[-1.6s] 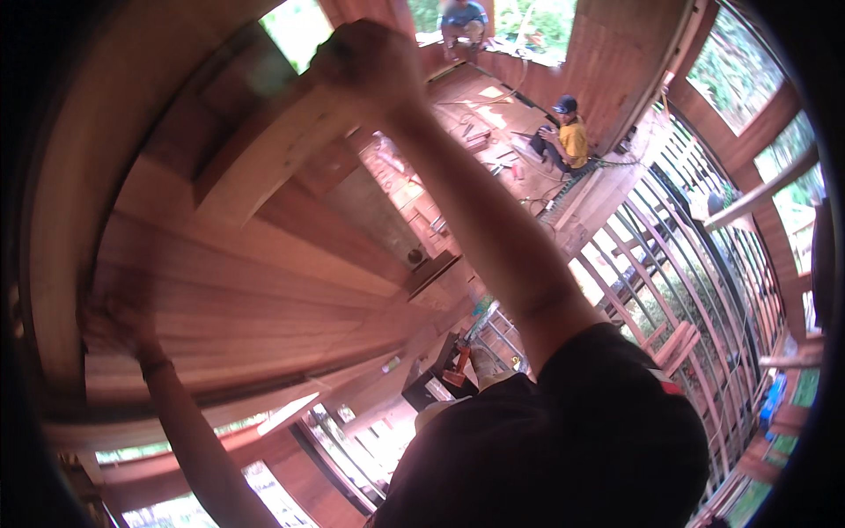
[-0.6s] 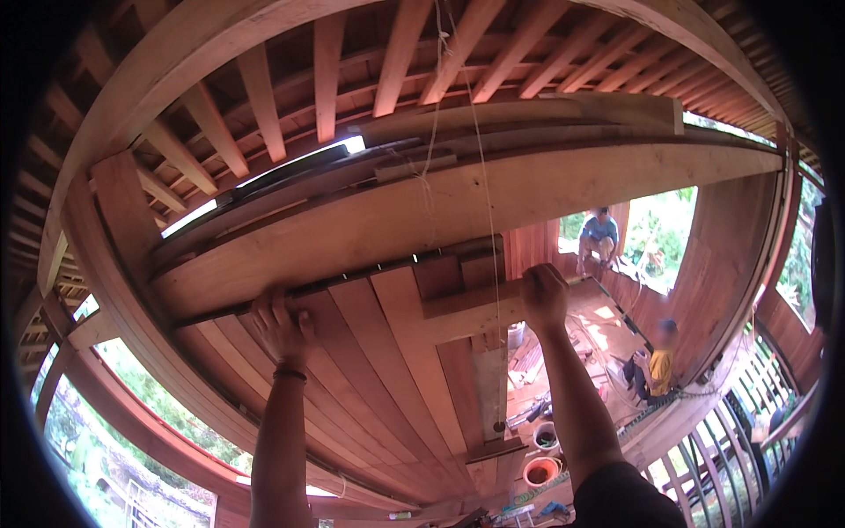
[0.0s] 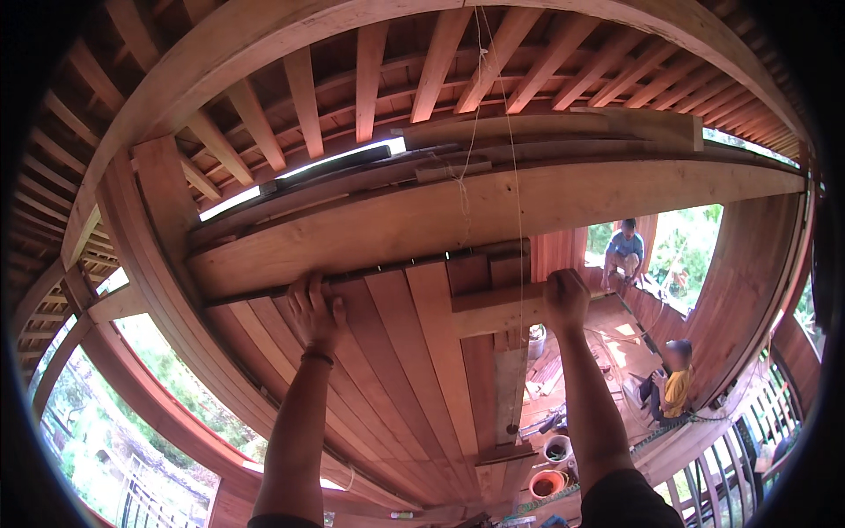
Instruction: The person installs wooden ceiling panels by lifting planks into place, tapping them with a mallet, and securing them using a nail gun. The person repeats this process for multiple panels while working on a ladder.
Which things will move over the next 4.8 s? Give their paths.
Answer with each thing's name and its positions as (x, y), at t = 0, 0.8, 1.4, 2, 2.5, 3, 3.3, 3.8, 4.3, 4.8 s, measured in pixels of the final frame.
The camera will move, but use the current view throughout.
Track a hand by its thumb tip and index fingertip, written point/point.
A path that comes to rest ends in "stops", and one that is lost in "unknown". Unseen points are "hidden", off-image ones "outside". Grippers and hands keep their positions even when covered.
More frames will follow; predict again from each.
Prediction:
left hand: (340, 296)/(317, 272) (340, 298)/(317, 274) (333, 293)/(310, 271) (321, 289)/(298, 267) (336, 294)/(313, 270) stops
right hand: (553, 278)/(551, 280) (553, 280)/(551, 282) (548, 280)/(549, 281) (529, 281)/(537, 274) (554, 278)/(553, 280) (555, 279)/(554, 283) (555, 279)/(554, 282) (561, 274)/(558, 277) (561, 275)/(560, 277) (553, 280)/(553, 282)

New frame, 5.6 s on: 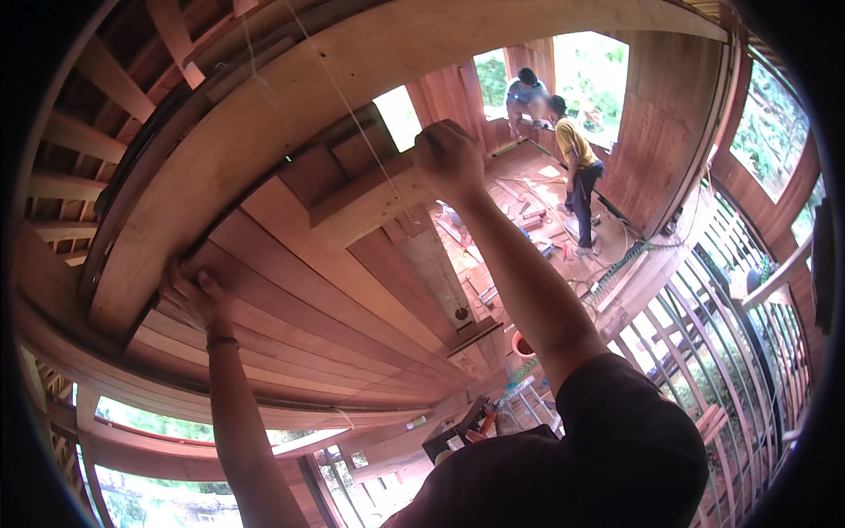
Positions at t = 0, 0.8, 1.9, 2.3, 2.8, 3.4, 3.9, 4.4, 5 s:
right hand: (422, 138)/(422, 140) (423, 137)/(424, 141) (432, 128)/(433, 129) (435, 120)/(438, 123) (432, 120)/(434, 128) (439, 118)/(436, 128) (445, 113)/(441, 119) (445, 113)/(440, 121) (443, 118)/(437, 128)

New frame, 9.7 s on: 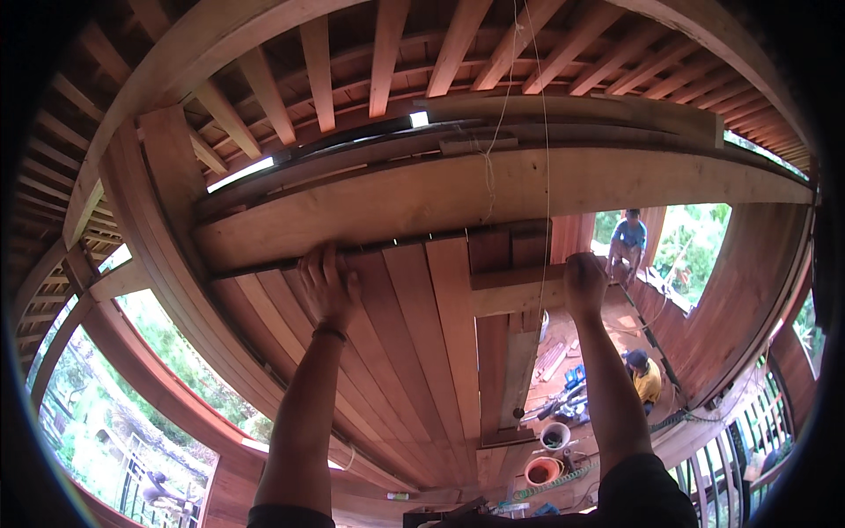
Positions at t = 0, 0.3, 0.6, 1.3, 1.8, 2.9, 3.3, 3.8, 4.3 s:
left hand: (355, 270)/(328, 241) (354, 271)/(329, 243) (354, 272)/(329, 243) (353, 269)/(328, 240) (353, 270)/(328, 242) (345, 274)/(320, 245) (355, 267)/(328, 238) (366, 429)/(341, 411) outside

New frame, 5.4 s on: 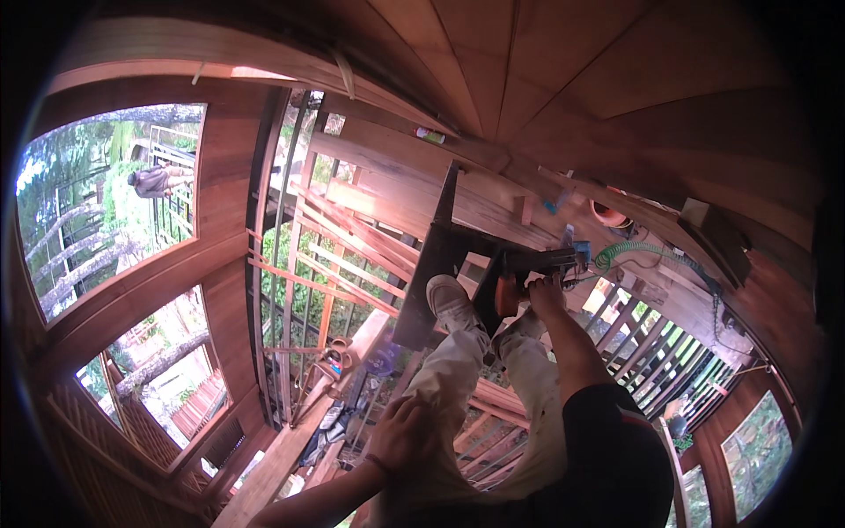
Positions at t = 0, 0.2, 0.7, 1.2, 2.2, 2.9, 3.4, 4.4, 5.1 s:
orange pneumatic nail gun: (524, 280) (525, 292) (614, 395) (687, 479) hidden hidden hidden hidden hidden
left hand: (434, 433)/(428, 410) (439, 429)/(429, 406) (456, 397)/(451, 371) unknown
right hand: (532, 294)/(532, 287) (532, 320)/(537, 305) (602, 411)/(618, 372) (651, 488)/(693, 467) unknown

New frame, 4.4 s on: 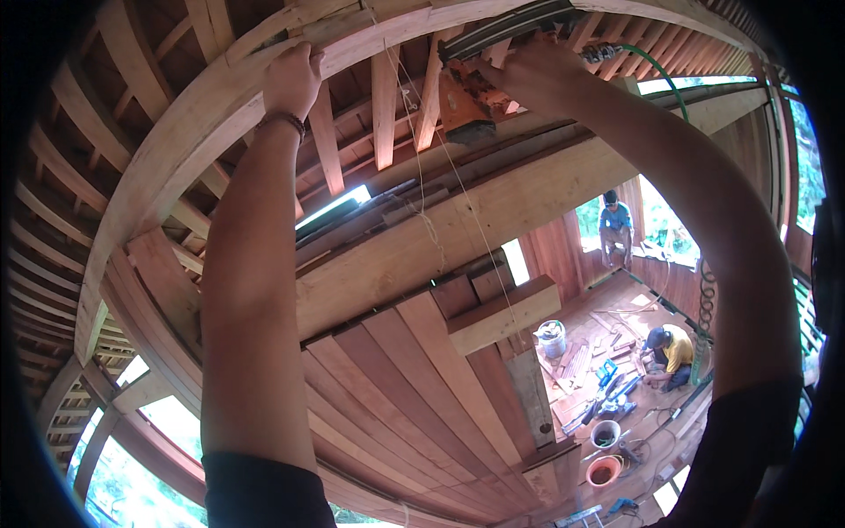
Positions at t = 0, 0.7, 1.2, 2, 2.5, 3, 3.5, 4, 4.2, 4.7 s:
orange pneumatic nail gun: (482, 79) (462, 67) (461, 68) (459, 70) (454, 74) (450, 78) (441, 75) (436, 77) (432, 81) (416, 83)
short wooden strip: (357, 44) (352, 45) (354, 43) (351, 45) (350, 46) (348, 46) (344, 49) (342, 54) (336, 54) (329, 57)
right hand: (517, 82)/(487, 58) (496, 58)/(479, 40) (489, 56)/(467, 37) (492, 57)/(478, 40) (485, 58)/(476, 49) (488, 67)/(463, 51) (480, 63)/(455, 43) (480, 66)/(450, 48) (472, 69)/(441, 49) (462, 68)/(416, 51)

